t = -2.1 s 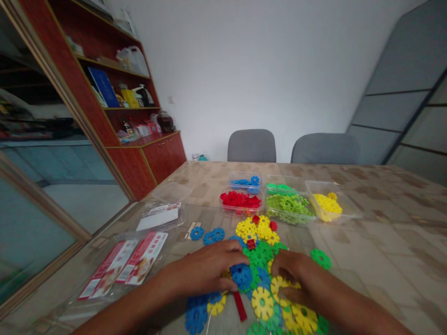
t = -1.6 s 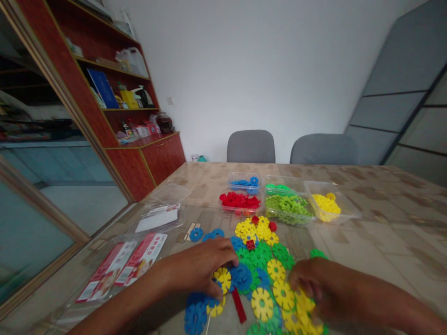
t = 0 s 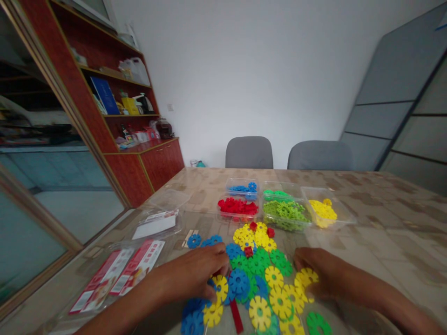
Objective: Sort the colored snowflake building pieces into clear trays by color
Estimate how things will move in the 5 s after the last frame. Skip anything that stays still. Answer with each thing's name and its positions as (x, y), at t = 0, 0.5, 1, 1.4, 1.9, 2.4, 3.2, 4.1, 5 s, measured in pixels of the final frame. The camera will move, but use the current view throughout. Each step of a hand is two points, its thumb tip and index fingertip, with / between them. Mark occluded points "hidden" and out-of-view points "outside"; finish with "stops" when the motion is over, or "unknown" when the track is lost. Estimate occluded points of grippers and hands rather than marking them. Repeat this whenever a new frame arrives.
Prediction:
bunch of yellow snowflake pieces: (305, 280) (289, 272) (267, 284) (301, 228) (323, 212) hidden hidden hidden hidden
yellow snowflake piece: (219, 287) (230, 277) (258, 288) (294, 229) hidden hidden hidden hidden hidden
bunch of yellow snowflake pieces: hidden hidden hidden hidden (262, 240) (262, 240) (263, 252) (268, 261) (273, 253)
left hand: (212, 300)/(222, 280) (231, 281)/(224, 278) (254, 290)/(250, 280) (243, 269)/(246, 268) (228, 241)/(231, 244) (244, 278)/(250, 247) (238, 258)/(245, 253) (234, 271)/(242, 254) (238, 251)/(244, 245)
right hand: (321, 291)/(305, 277) (282, 273)/(283, 269) (263, 292)/(264, 289) (298, 229)/(299, 229) (333, 200)/(328, 200) (266, 250)/(258, 239) (267, 248)/(260, 248) (271, 271)/(265, 258) (274, 251)/(272, 259)

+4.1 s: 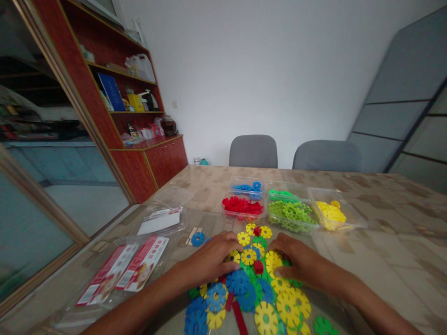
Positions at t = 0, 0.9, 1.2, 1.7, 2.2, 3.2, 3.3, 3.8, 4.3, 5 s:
bunch of yellow snowflake pieces: (273, 262) (279, 254) (277, 253) (275, 254) (279, 264) (268, 255) (286, 227) (330, 213) hidden hidden
yellow snowflake piece: (249, 257) (249, 257) (246, 258) (244, 259) (246, 253) (261, 253) (281, 224) hidden hidden hidden
bunch of green snowflake pieces: hidden hidden hidden hidden hidden hidden (265, 268) (265, 268) (265, 268) (269, 258)
left hand: (238, 270)/(246, 254) (242, 250)/(249, 244) (244, 264)/(252, 249) (243, 262)/(244, 256) (243, 255)/(243, 250) (251, 263)/(253, 251) (248, 256)/(251, 249) (244, 255)/(248, 255) (234, 277)/(237, 269) (231, 269)/(237, 257)
right hand: (276, 272)/(269, 259) (280, 252)/(277, 260) (284, 263)/(273, 257) (274, 255)/(276, 260) (287, 273)/(281, 265) (269, 254)/(269, 258) (288, 229)/(288, 232) (329, 205)/(322, 206) (269, 275)/(262, 259) (269, 262)/(266, 265)

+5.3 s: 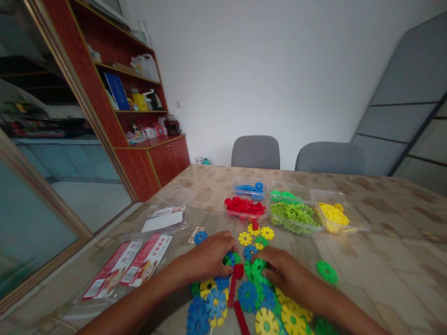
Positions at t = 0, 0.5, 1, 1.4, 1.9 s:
left hand: (233, 274)/(237, 258) (229, 260)/(239, 258) (237, 254)/(238, 253) (244, 275)/(244, 271) (238, 256)/(241, 252)
right hand: (265, 274)/(254, 275) (263, 277)/(252, 260) (263, 280)/(260, 267) (257, 279)/(250, 268) (260, 269)/(254, 264)

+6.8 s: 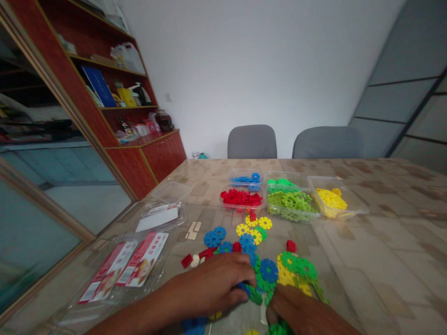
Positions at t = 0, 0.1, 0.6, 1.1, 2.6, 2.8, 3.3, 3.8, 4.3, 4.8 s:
bunch of green snowflake pieces: (278, 329) (282, 328) (269, 306) (271, 303) hidden hidden hidden hidden hidden hidden
blue snowflake piece: hidden hidden hidden hidden (216, 302) (216, 302) (221, 304) (220, 326) (219, 331) outside
left hand: (248, 302)/(255, 300) (251, 302)/(256, 298) (262, 332)/(255, 300) (248, 318)/(259, 297) (212, 291)/(224, 271) (216, 284)/(224, 267) (214, 258)/(219, 259) (211, 258)/(216, 260) (186, 323)/(190, 313) outside/(195, 306)
right hand: (284, 332)/(275, 329) outside/(283, 329) (269, 322)/(280, 308) (278, 316)/(283, 300) (279, 316)/(269, 319) (261, 309)/(256, 315) (232, 322)/(227, 312) outside/(223, 313) (237, 329)/(227, 315) outside/(227, 317)

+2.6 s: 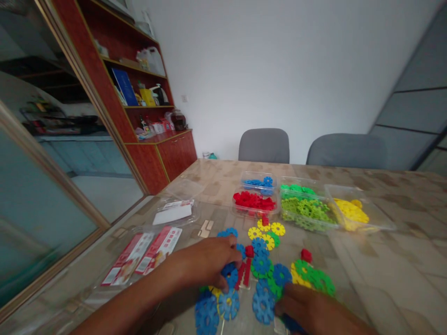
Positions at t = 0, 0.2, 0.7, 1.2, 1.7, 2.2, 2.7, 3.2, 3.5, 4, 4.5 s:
bunch of blue snowflake pieces: (207, 314) (207, 314) (207, 314) (207, 314) (207, 320) (211, 312) (216, 319) (244, 319) (254, 325) (280, 313) (285, 280)
blue snowflake piece: (228, 303) (228, 303) (232, 305) (233, 327) (233, 332) outside (263, 319) (280, 320) (294, 324) (285, 314) (285, 281)
left hand: (223, 291)/(235, 272) (228, 284)/(237, 268) (227, 258)/(232, 259) (226, 257)/(231, 260) (198, 319)/(203, 309) (198, 334)/(206, 303) (208, 334)/(212, 320) (237, 332)/(241, 321) outside/(247, 325) (265, 318)/(266, 304) (255, 274)/(254, 273)
right hand: (290, 326)/(280, 328) (272, 317)/(267, 322) (242, 325)/(237, 314) outside/(235, 315) (249, 333)/(239, 317) outside/(239, 319) (275, 334)/(258, 297) outside/(275, 313) outside/(289, 307) (298, 324)/(288, 306) (292, 286)/(283, 275)

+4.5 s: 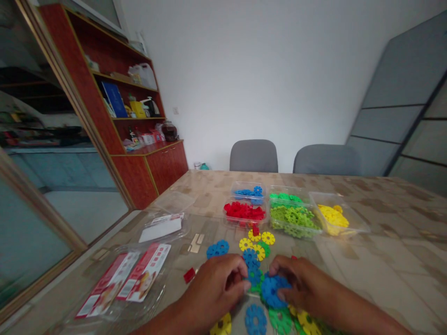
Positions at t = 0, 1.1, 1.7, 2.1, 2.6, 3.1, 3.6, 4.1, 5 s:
bunch of blue snowflake pieces: (275, 291) (245, 197) hidden hidden hidden hidden hidden hidden hidden
bunch of yellow snowflake pieces: hidden hidden (298, 314) (298, 314) (298, 314) (294, 304) outside (291, 325) (264, 309)
yellow snowflake piece: hidden (216, 312) (216, 312) (216, 312) (216, 312) (216, 312) (222, 326) (222, 324) (235, 301)
left hand: (246, 288)/(245, 287) (205, 290)/(218, 256) (219, 256)/(226, 243) (220, 264)/(231, 254) (222, 272)/(230, 264) (234, 318)/(239, 308) outside/(229, 316) outside/(231, 313) (244, 327)/(240, 310)
right hand: (283, 297)/(274, 286) outside/(283, 333) (277, 270)/(274, 282) (282, 269)/(274, 278) (310, 320)/(287, 293) (310, 313)/(288, 294) outside/(303, 331) outside (269, 331)/(262, 325)

